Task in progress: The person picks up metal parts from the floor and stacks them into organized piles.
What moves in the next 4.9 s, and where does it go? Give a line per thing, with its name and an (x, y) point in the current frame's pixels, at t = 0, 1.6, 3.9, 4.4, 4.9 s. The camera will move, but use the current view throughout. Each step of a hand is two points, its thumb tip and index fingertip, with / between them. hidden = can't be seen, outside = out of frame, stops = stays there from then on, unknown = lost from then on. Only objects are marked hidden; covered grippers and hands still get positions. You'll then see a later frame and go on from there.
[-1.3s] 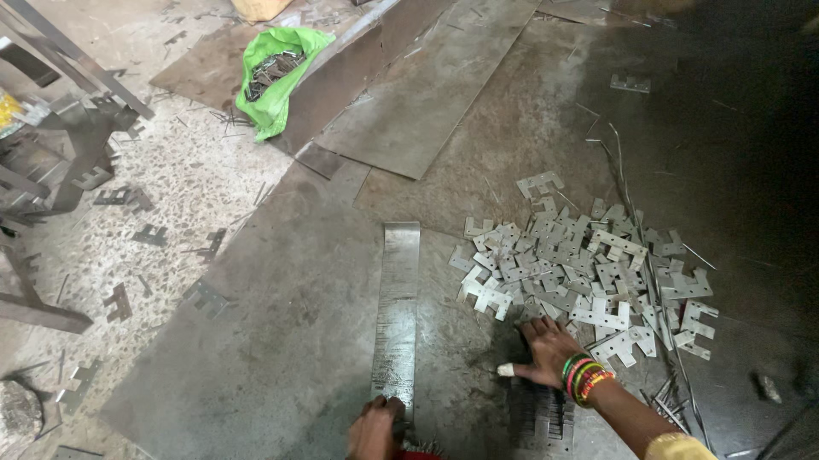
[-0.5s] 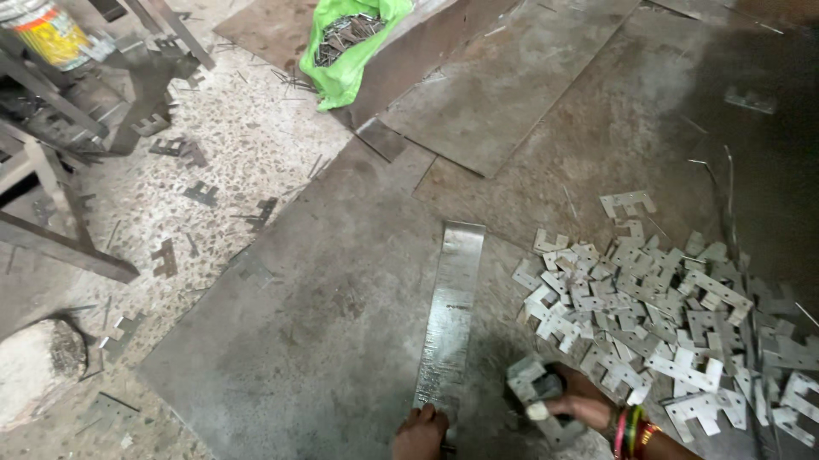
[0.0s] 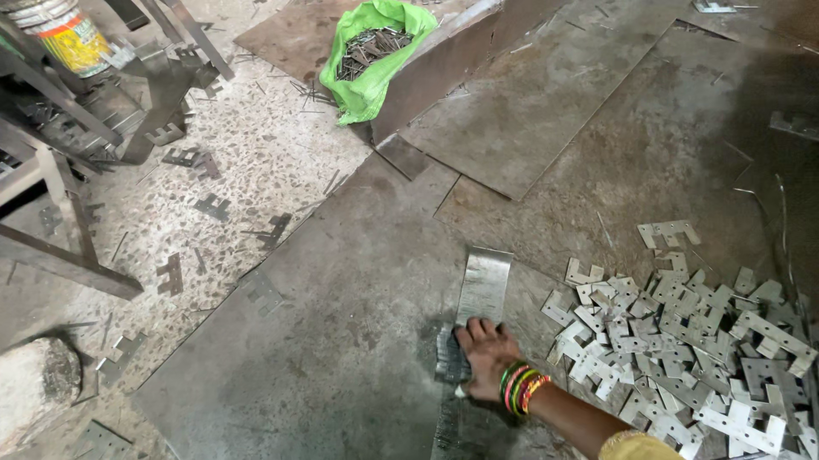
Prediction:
aligned stack of E-shaped metal plates: (452, 354) (496, 272) stops
right hand: (467, 391)/(464, 329) (650, 374)/(662, 341) (716, 382)/(738, 360) outside outside

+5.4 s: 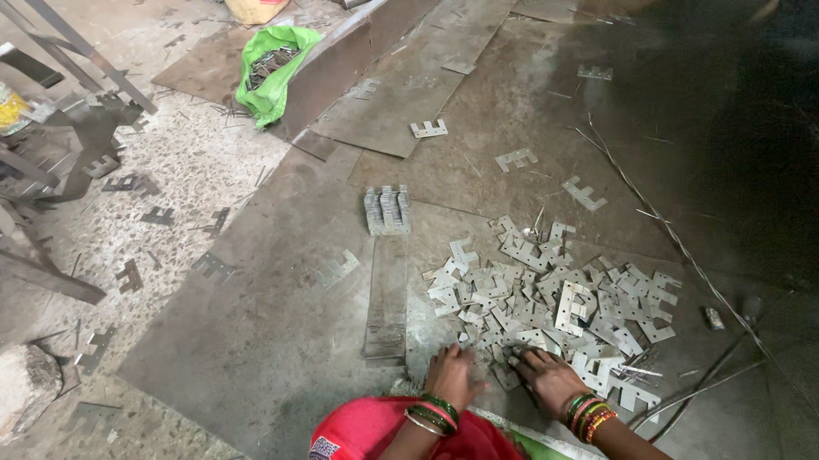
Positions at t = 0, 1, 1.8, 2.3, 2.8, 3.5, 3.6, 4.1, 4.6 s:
loose bunch of E-shaped metal plates: hidden (460, 326) (497, 380) (474, 360) (485, 352) (488, 355) (486, 359) (486, 356) (473, 355)
left hand: (485, 387)/(473, 359) (458, 336)/(455, 318) (484, 339)/(498, 351) (476, 344)/(467, 334) (468, 322)/(484, 332) (472, 321)/(495, 324) (477, 327)/(494, 327) (464, 321)/(492, 328) (449, 329)/(475, 333)
right hand: (540, 395)/(516, 358) (522, 348)/(519, 333) (545, 353)/(532, 337) (617, 321)/(614, 294) (611, 320)/(588, 298) (594, 326)/(574, 313) (593, 313)/(565, 299) (578, 323)/(564, 311) (583, 286)/(568, 267)

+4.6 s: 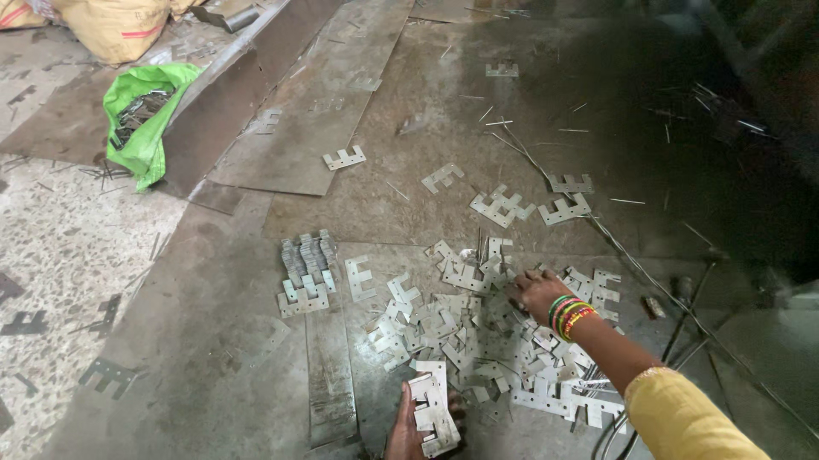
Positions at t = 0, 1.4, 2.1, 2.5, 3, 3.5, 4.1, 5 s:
E-shaped metal plate: hidden hidden (507, 293) (477, 362) hidden hidden hidden hidden
left hand: (403, 385)/(432, 380) (419, 383)/(446, 388) (418, 380)/(447, 382) (411, 375)/(450, 380) (421, 380)/(434, 380) (402, 377)/(441, 380) (395, 377)/(423, 371) (411, 382)/(433, 382)
right hand: (529, 307)/(510, 288) (536, 302)/(519, 294) (525, 302)/(521, 298) (490, 362)/(492, 354) (540, 354)/(526, 330) (501, 367)/(491, 345) (495, 372)/(476, 350) (479, 345)/(463, 341)

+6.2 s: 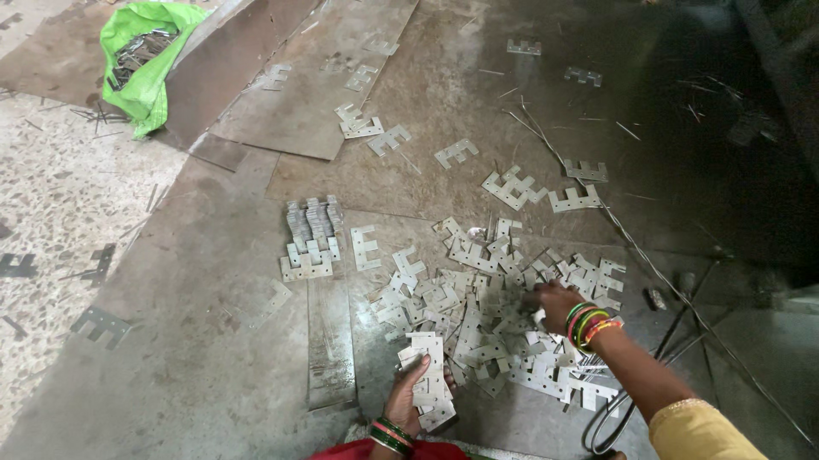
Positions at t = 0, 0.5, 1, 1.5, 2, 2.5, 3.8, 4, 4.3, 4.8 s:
E-shaped metal plate: hidden hidden hidden (584, 307) (527, 315) hidden hidden hidden hidden hidden
left hand: (426, 358)/(439, 359) (429, 357)/(443, 361) (434, 360)/(443, 358) (430, 369)/(447, 365) (421, 356)/(446, 353) (429, 360)/(449, 365) (405, 356)/(420, 350) (403, 357)/(425, 352) (410, 356)/(427, 350) (412, 355)/(425, 348)
right hand: (549, 319)/(525, 308) (533, 315)/(518, 312) (586, 331)/(586, 311) (571, 310)/(595, 301) (542, 309)/(550, 304) (532, 326)/(544, 310) (511, 321)/(504, 317) (491, 340)/(471, 318) (501, 331)/(483, 324) (494, 328)/(469, 321)

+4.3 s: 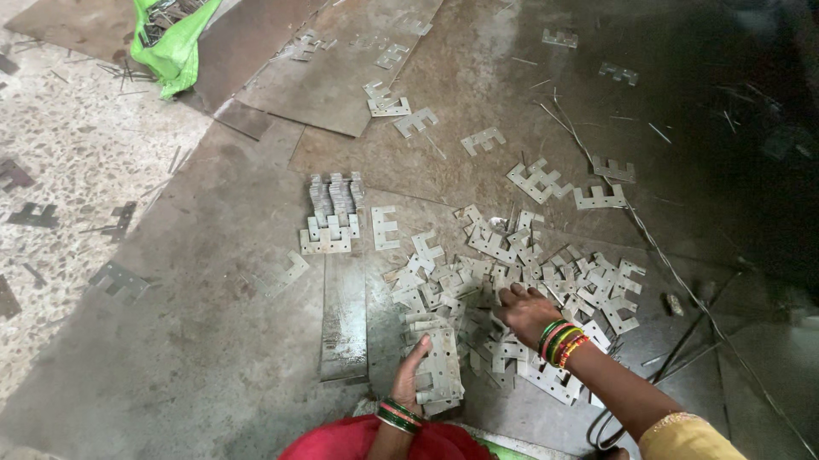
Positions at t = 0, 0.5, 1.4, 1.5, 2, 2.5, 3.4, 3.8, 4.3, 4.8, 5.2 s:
E-shaped metal plate: hidden hidden hidden hidden hidden hidden hidden hidden hidden (554, 334) (501, 343)
left hand: (425, 339)/(440, 336) (427, 339)/(439, 334) (426, 335)/(439, 331) (426, 335)/(439, 331) (427, 332)/(441, 330) (431, 337)/(446, 334) (413, 335)/(437, 331) (413, 333)/(438, 329) (394, 333)/(430, 329) (404, 335)/(433, 331) (423, 339)/(449, 340)
right hand: (516, 323)/(497, 315) (510, 319)/(483, 311) (510, 366)/(503, 327) (509, 368)/(504, 329) (512, 353)/(504, 340) (528, 349)/(522, 316) (546, 382)/(554, 366) (555, 375)/(562, 375) (551, 346)/(548, 307) (571, 343)/(553, 320) (513, 330)/(505, 329)

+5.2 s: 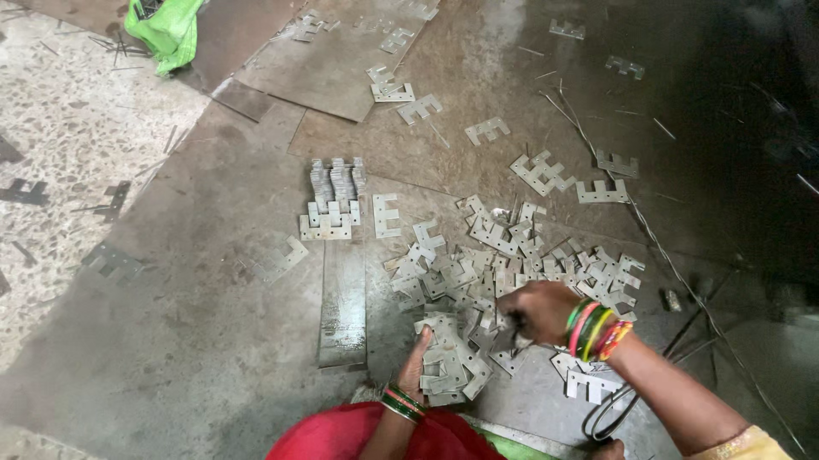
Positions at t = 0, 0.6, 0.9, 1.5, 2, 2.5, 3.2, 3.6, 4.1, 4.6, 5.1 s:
loose bunch of E-shaped metal plates: (450, 362) (447, 359) (443, 357) (446, 361) (446, 361) (434, 351) (379, 347) (372, 346) (390, 346) stops
left hand: (424, 330)/(449, 331) (420, 332)/(438, 336) (410, 329)/(430, 330) (431, 339)/(446, 339) (427, 338)/(442, 337) (419, 331)/(436, 332) (364, 333)/(379, 322) (354, 324)/(378, 318) (365, 320)/(392, 316) (374, 321)/(395, 317) (372, 319)/(392, 313)
right hand: (516, 322)/(509, 322) (530, 302)/(518, 282) (519, 302)/(517, 287) (568, 280)/(555, 268) (472, 316)/(444, 308) (463, 327)/(453, 311) (461, 304)/(438, 277) (486, 329)/(463, 305) (468, 295)/(461, 271) (475, 297)/(456, 277) (486, 283)/(482, 265)

